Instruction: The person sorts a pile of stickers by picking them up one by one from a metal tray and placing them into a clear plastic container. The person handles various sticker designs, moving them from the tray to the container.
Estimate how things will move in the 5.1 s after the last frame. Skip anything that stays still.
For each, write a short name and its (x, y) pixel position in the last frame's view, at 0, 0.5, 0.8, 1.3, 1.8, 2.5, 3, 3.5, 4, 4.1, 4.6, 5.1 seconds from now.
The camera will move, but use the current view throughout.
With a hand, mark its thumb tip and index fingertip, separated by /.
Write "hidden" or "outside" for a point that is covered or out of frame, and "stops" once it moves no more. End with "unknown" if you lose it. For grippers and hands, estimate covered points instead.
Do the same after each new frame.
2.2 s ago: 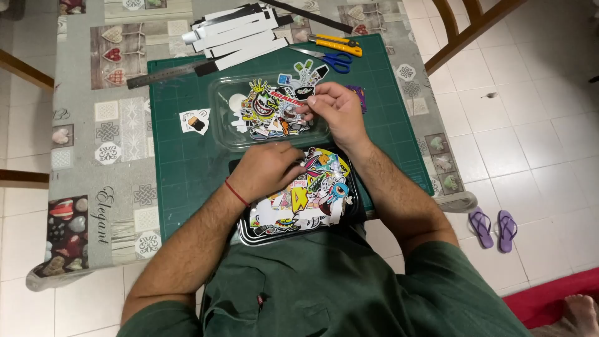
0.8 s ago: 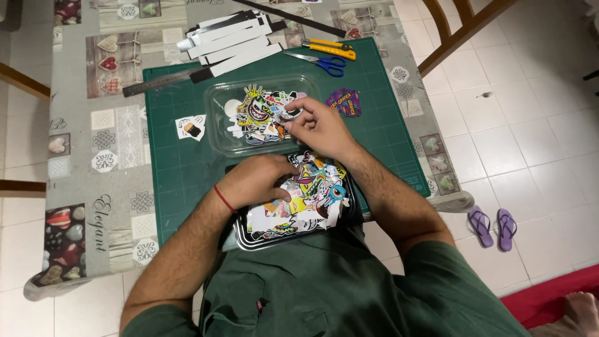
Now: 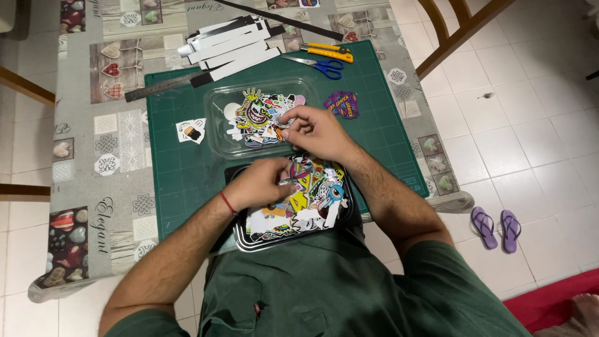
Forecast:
yellow 46 sticker: (299, 197) (284, 176) (285, 158) (293, 150) (304, 142) (282, 92) (276, 107) stops
grey rabbit sticker with pink ears: (299, 175) (271, 151) (265, 132) (279, 130) (283, 135) (296, 150) (296, 152) (304, 113) (291, 121) (287, 129) stops
Red Bull strip sticker: hidden hidden hidden hidden hidden hidden hidden hidden hidden hidden (286, 150) (282, 135)
black and white skeleton sticker: hidden hidden hidden hidden hidden hidden hidden (299, 156) (298, 155) (295, 154) (294, 136) (292, 117)
pink and green cartoon sticker: hidden hidden hidden hidden (286, 162) (287, 178) (287, 176) (287, 175) (288, 174) (287, 171) (290, 157) (290, 151)
left hand: (294, 193)/(291, 183) (282, 162)/(283, 151) (279, 144)/(278, 133) (283, 138)/(289, 131) (279, 144)/(282, 131) (289, 160)/(291, 146) (288, 157)/(291, 137) (286, 156)/(291, 138) (287, 157)/(292, 137) (286, 153)/(289, 134) (278, 135)/(275, 118) (272, 101)/(274, 105)
right hand: (285, 132)/(280, 120) (292, 125)/(283, 118) (292, 126)/(294, 110) (297, 117)/(296, 104) (311, 107)/(306, 97) (313, 91)/(312, 81) (285, 143)/(287, 134) (314, 93)/(316, 85) (300, 104)/(300, 91) (295, 105)/(297, 93) (280, 140)/(274, 119) (281, 136)/(279, 119)

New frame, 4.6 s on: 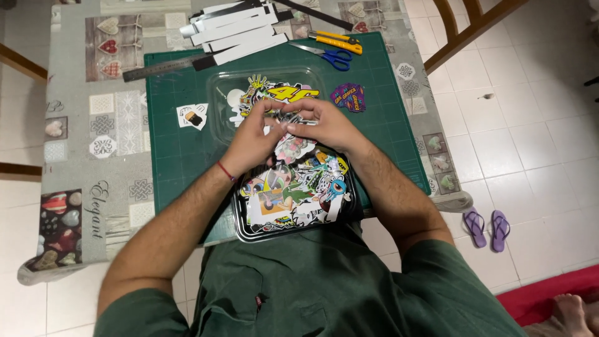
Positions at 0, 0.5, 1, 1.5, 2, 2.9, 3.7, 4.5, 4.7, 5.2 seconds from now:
Red Bull strip sticker: (292, 140) (289, 124) (303, 97) (316, 82) (294, 102) (254, 85) stops
black and white skeleton sticker: (300, 126) (300, 107) (299, 87) (315, 71) (291, 92) (286, 96) (266, 87) hidden hidden hidden
pink and green cartoon sticker: (296, 148) (296, 141) (311, 111) (324, 98) (299, 119) (291, 120) (322, 76) (296, 88) (297, 87) (293, 98)
left hand: (285, 124)/(282, 106) (281, 88)/(282, 93) (273, 116)/(265, 99) (267, 102)/(255, 103) (280, 113)/(273, 96) (275, 107)/(274, 100) (267, 100)/(256, 91) (276, 106)/(272, 93) (274, 105)/(270, 91) (252, 92)/(246, 80)
right hand: (286, 130)/(281, 108) (288, 126)/(286, 108) (309, 97)/(314, 80) (325, 82)/(332, 71) (299, 102)/(306, 83) (292, 114)/(295, 89) (320, 89)/(323, 77) (300, 104)/(307, 85) (302, 102)/(310, 83) (299, 108)/(307, 84)

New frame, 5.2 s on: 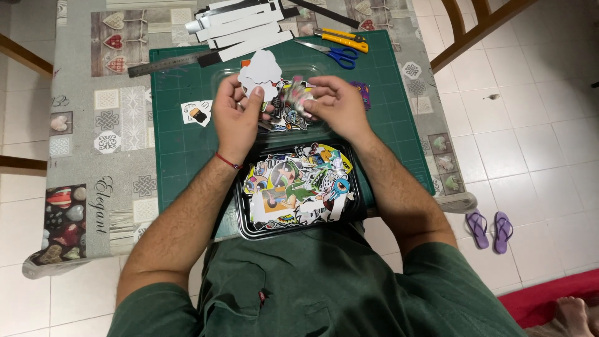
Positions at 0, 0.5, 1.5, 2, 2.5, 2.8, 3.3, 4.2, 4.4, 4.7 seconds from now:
orange-haired cartoon girl sticker: hidden hidden (280, 82) (300, 94) (301, 92) (301, 93) (302, 109) hidden hidden hidden
yellow-green sticker with white back: hidden hidden (268, 91) (287, 101) (286, 99) (284, 97) (274, 90) (302, 98) (297, 103) (296, 105)
dark red figure sticker with white back: hidden hidden hidden hidden hidden hidden (284, 74) (274, 74) (281, 78) (297, 94)
round red and yellow sticker: hidden hidden hidden hidden hidden hidden hidden (259, 78) (265, 81) (284, 91)
left hand: (257, 89)/(251, 77) (286, 109)/(284, 95) (269, 97)/(264, 81) (284, 110)/(281, 93) (279, 103)/(274, 89) (270, 97)/(266, 84) (261, 92)/(257, 79) (258, 88)/(252, 77) (264, 91)/(258, 79) (280, 102)/(275, 88)
right hand: (303, 105)/(312, 82) (308, 98)/(315, 82) (300, 111)/(299, 99) (300, 105)/(305, 89) (304, 105)/(310, 82) (307, 102)/(314, 77) (305, 96)/(310, 80) (312, 98)/(313, 100) (310, 104)/(304, 98) (308, 94)/(312, 80)

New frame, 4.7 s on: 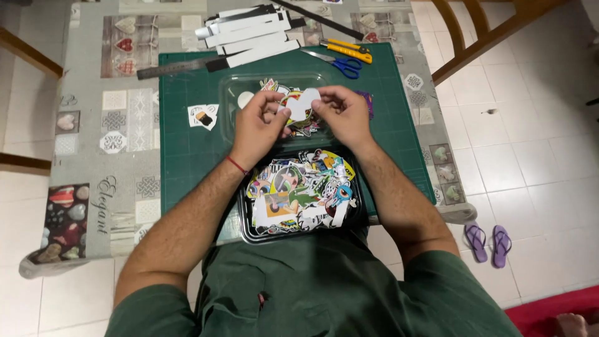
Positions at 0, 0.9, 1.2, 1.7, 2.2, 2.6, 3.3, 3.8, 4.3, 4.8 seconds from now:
dark red figure sticker with white back: (302, 103) (301, 85) (297, 99) hidden hidden hidden hidden hidden hidden hidden
round red and yellow sticker: (290, 100) (274, 91) (270, 91) (291, 111) (301, 110) stops
large black and white rabbit sticker: hidden hidden hidden hidden hidden hidden hidden (322, 190) (331, 161) (323, 126)
green crocodile sticker: (303, 198) (303, 198) (303, 198) (303, 198) (303, 198) (303, 198) (302, 196) (303, 194) (303, 168) (302, 135)
left hand: (285, 110)/(281, 97) (264, 97)/(259, 85) (258, 94)/(255, 82) (271, 108)/(282, 92) (299, 133)/(305, 126) (316, 191)/(311, 171) (311, 196)/(309, 176) (311, 183)/(311, 176) (304, 152)/(305, 148) (295, 120)/(295, 112)
right hand: (313, 104)/(317, 90) (319, 106)/(313, 95) (314, 117)/(308, 109) (305, 115)/(303, 111) (314, 113)/(312, 94) (311, 117)/(309, 100) (311, 116)/(308, 104) (309, 117)/(307, 107) (315, 105)/(303, 106) (356, 85)/(308, 94)

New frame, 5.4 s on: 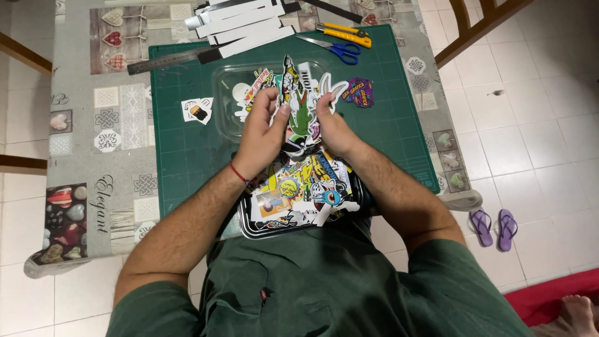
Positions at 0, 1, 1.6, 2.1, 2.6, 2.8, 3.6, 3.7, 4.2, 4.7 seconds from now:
large black and white rabbit sticker: (320, 103) (327, 118) (300, 94) (282, 107) stops
teal Motorex strip sticker: hidden hidden hidden (318, 169) (304, 154) (306, 139) (302, 107) (297, 109) stops
green crocodile sticker: (299, 117) (294, 168) (287, 196) (285, 199) (285, 199) (285, 199) (285, 199) (285, 199) (297, 185) (291, 153)
left hand: (280, 108)/(281, 95) (297, 155)/(305, 133) (314, 183)/(308, 164) (312, 174)/(310, 166) (309, 139)/(308, 128) (308, 129)/(295, 116) (316, 177)/(316, 157) (307, 208)/(312, 174) (310, 188)/(308, 179) (300, 138)/(304, 120)
right hand: (313, 86)/(300, 116) (340, 87)/(339, 79) (332, 76)/(332, 67) (304, 113)/(303, 111) (313, 145)/(296, 111) (309, 136)/(294, 100) (319, 91)/(326, 73) (318, 93)/(323, 76) (313, 100)/(314, 87) (308, 115)/(305, 107)

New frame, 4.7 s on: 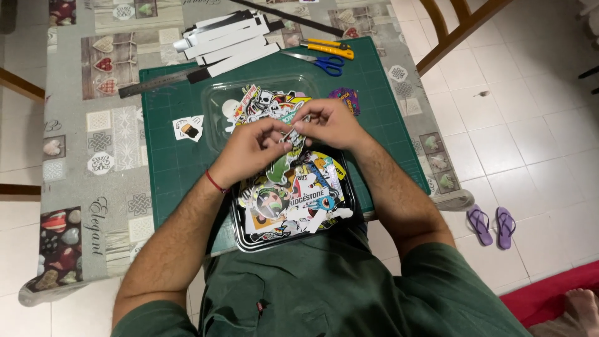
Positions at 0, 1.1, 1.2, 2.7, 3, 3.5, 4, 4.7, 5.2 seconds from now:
green crocodile sticker: (280, 165) (278, 138) (279, 137) (291, 112) (293, 116) (290, 121) (290, 121) hidden hidden
round black cartoon sticker: (270, 202) (270, 202) (270, 202) (270, 202) (266, 209) (267, 206) (280, 189) (287, 141) (286, 139)
left hand: (288, 150)/(291, 132) (274, 123)/(270, 115) (272, 120)/(268, 114) (290, 166)/(283, 163) (283, 213)/(287, 184) (276, 217)/(280, 194) (289, 196)/(291, 182) (284, 131)/(275, 123) (284, 129)/(274, 122)
right hand: (294, 127)/(291, 119) (285, 132)/(281, 115) (284, 134)/(280, 117) (298, 112)/(299, 102) (299, 106)/(299, 92) (296, 111)/(295, 97) (291, 119)/(290, 107) (289, 135)/(287, 117) (290, 132)/(287, 118)

